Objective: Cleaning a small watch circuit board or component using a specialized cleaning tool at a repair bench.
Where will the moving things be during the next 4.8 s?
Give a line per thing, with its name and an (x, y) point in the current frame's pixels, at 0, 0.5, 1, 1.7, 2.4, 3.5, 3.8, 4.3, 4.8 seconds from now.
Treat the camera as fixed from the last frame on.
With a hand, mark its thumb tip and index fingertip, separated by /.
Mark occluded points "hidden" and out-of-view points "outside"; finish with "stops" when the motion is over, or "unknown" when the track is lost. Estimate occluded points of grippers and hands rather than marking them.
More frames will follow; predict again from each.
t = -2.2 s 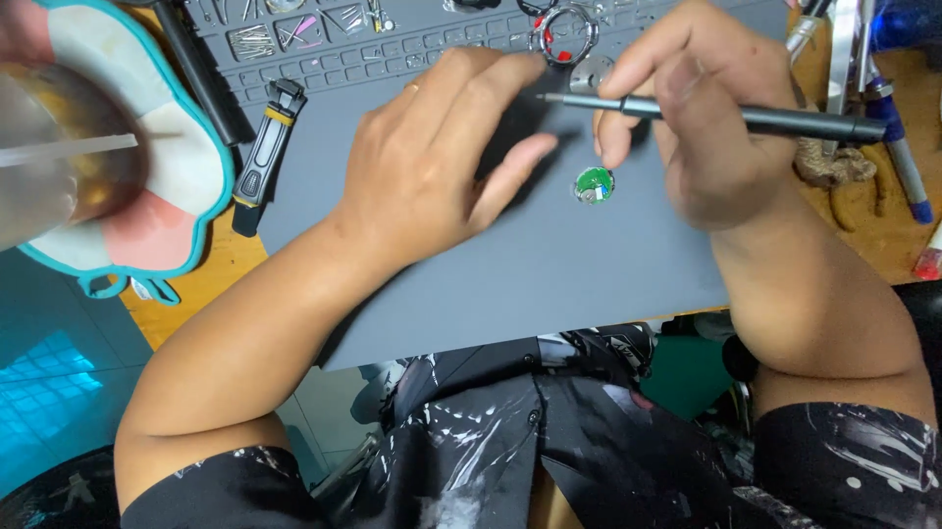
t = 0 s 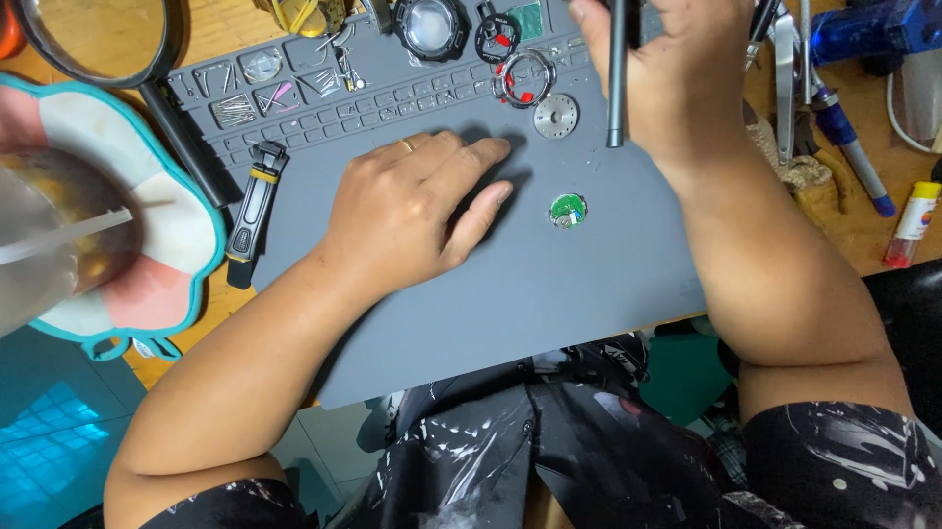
dark grey precision screwdriver: hidden hidden (626, 93) (622, 146) (692, 111) (606, 181) (624, 190) (582, 149) (567, 176)
round green watch circuit board: (567, 210) (567, 210) (567, 210) (567, 210) (567, 210) (478, 195) stops
left hand: (503, 184)/(500, 146) (502, 185)/(503, 149) (491, 165)/(491, 119) (452, 136)/(483, 136) (562, 262)/(550, 173) (481, 218)/(458, 153) stops

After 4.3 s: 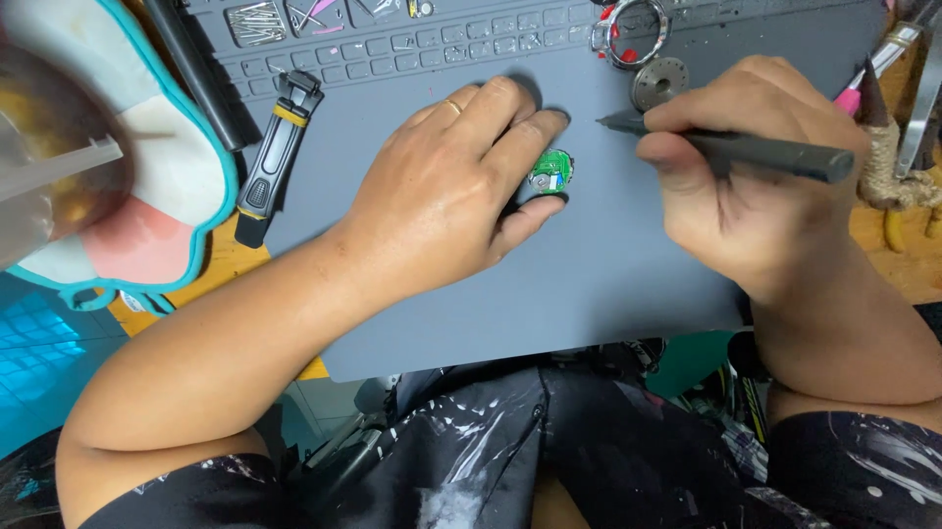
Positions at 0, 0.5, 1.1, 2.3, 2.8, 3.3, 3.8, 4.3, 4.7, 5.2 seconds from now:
dark grey precision screwdriver: (733, 145) (703, 176) (750, 184) (742, 169) (734, 162) (732, 163) (712, 175) (686, 197) (682, 208) (685, 199)
left hand: (557, 206)/(552, 120) (556, 203)/(553, 122) (545, 207)/(526, 140) (554, 190)/(533, 140) (555, 190)/(536, 141) (553, 190)/(533, 141) (556, 193)/(531, 142) (547, 169)/(548, 104) (536, 62)/(520, 41) (493, 66)/(496, 58)
right hand: (641, 152)/(658, 122) (633, 168)/(644, 142) (665, 174)/(667, 152) (670, 168)/(660, 145) (659, 158)/(651, 141) (656, 165)/(650, 140) (621, 209)/(648, 144) (600, 214)/(617, 153) (600, 212)/(620, 169) (605, 192)/(625, 168)

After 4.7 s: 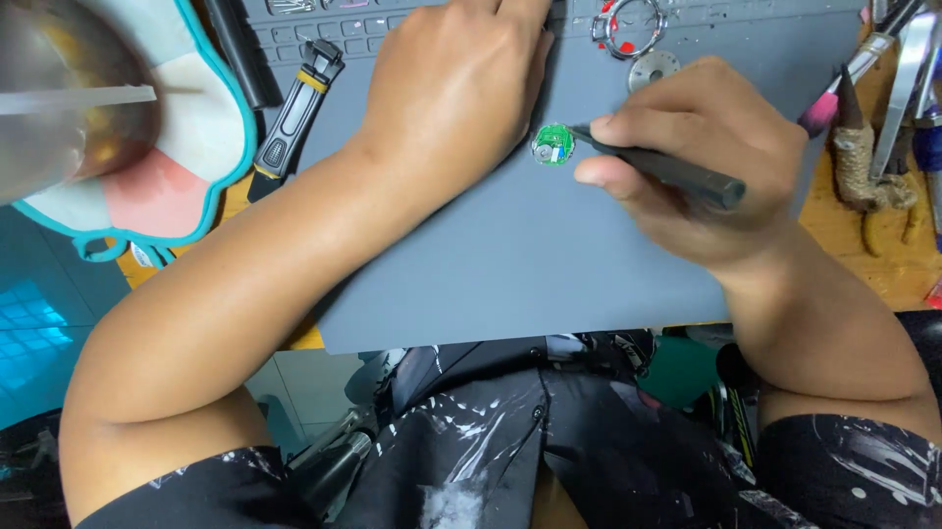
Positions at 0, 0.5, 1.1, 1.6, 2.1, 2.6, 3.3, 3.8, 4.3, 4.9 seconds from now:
dark grey precision screwdriver: (658, 163) (662, 159) (665, 155) (674, 147) (674, 121) (673, 135) (686, 116) (689, 128) (696, 96) (704, 98)
left hand: (535, 40)/(520, 19) (496, 41)/(498, 33) (456, 37)/(441, 30) (570, 159)/(537, 121) (558, 153)/(532, 117) (558, 153)/(521, 123) stops
right hand: (585, 166)/(604, 128) (590, 151)/(609, 130) (594, 165)/(605, 121) (585, 175)/(648, 126) (620, 125)/(606, 94) (611, 156)/(633, 98) (620, 153)/(668, 69) (620, 136)/(648, 79) (645, 128)/(700, 37) (635, 118)/(697, 47)

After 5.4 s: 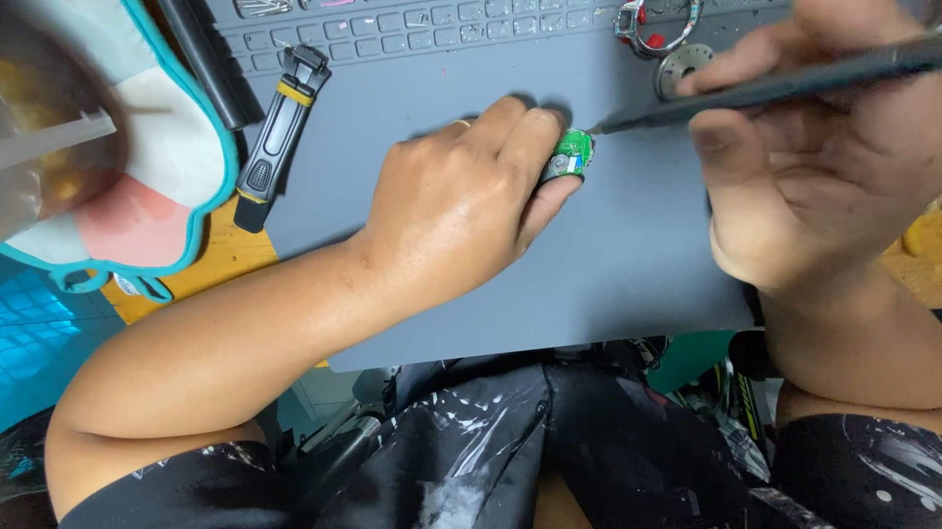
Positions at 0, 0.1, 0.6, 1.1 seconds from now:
dark grey precision screwdriver: (768, 91) (771, 76) (742, 60) (765, 71)
right hand: (701, 113)/(808, 8) (721, 109)/(818, 7) (738, 60)/(754, 31) (725, 83)/(809, 26)

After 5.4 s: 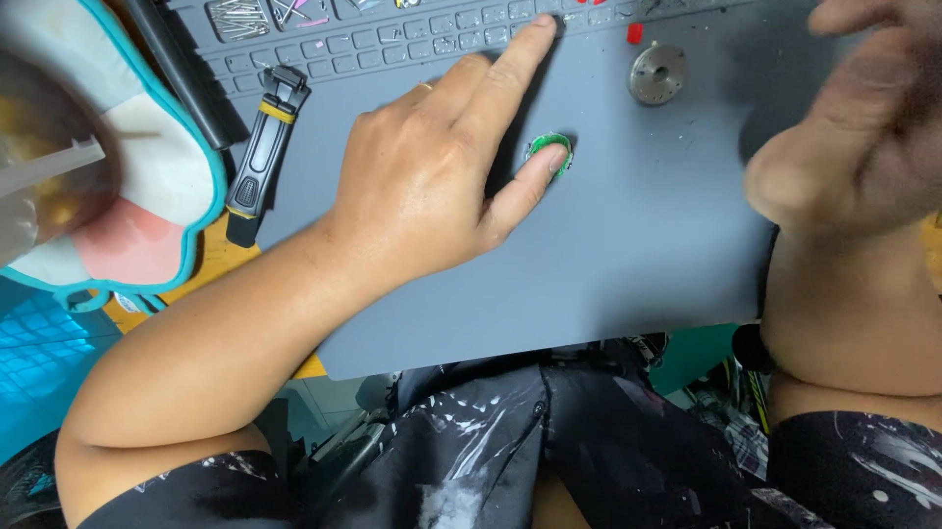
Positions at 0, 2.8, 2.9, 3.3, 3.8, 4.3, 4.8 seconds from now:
dark grey precision screwdriver: hidden (819, 55) (760, 112) (747, 177) (729, 154) (732, 151) (715, 151)
left hand: (554, 151)/(537, 27) (565, 192)/(526, 126) (567, 195)/(533, 123) (549, 167)/(553, 104) (521, 146)/(532, 154) (541, 168)/(549, 148) (558, 189)/(548, 152)

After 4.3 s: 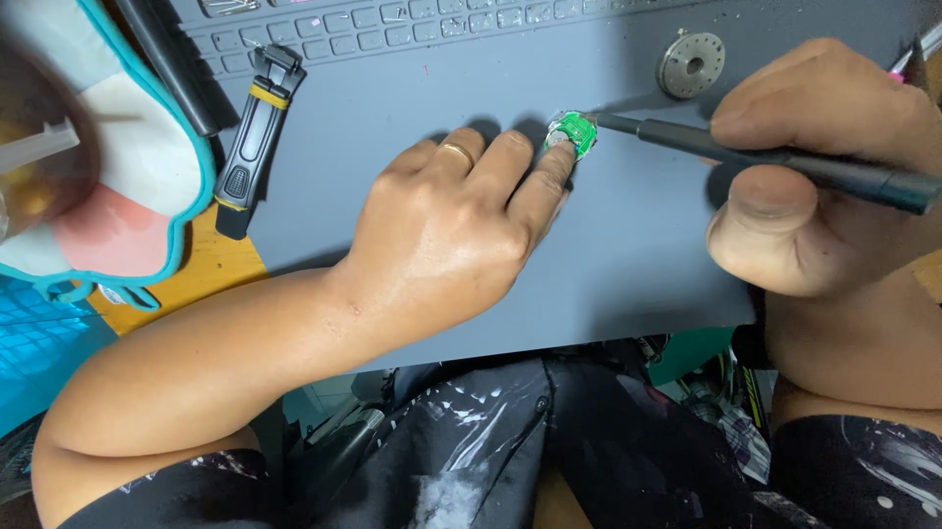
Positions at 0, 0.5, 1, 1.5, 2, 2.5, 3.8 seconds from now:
dark grey precision screwdriver: (765, 156) (748, 156) (713, 160) (709, 145) (717, 174) (711, 176) (708, 184)
left hand: (551, 167)/(560, 145) (568, 189)/(559, 148) (570, 206)/(554, 146) (567, 209)/(551, 149) (568, 212)/(555, 147) (581, 218)/(562, 149) (582, 212)/(553, 158)
right hand: (764, 199)/(736, 118) (679, 210)/(692, 108) (608, 153)/(698, 122) (648, 147)/(806, 47) (642, 189)/(725, 98) (670, 199)/(689, 131) (653, 205)/(709, 126)

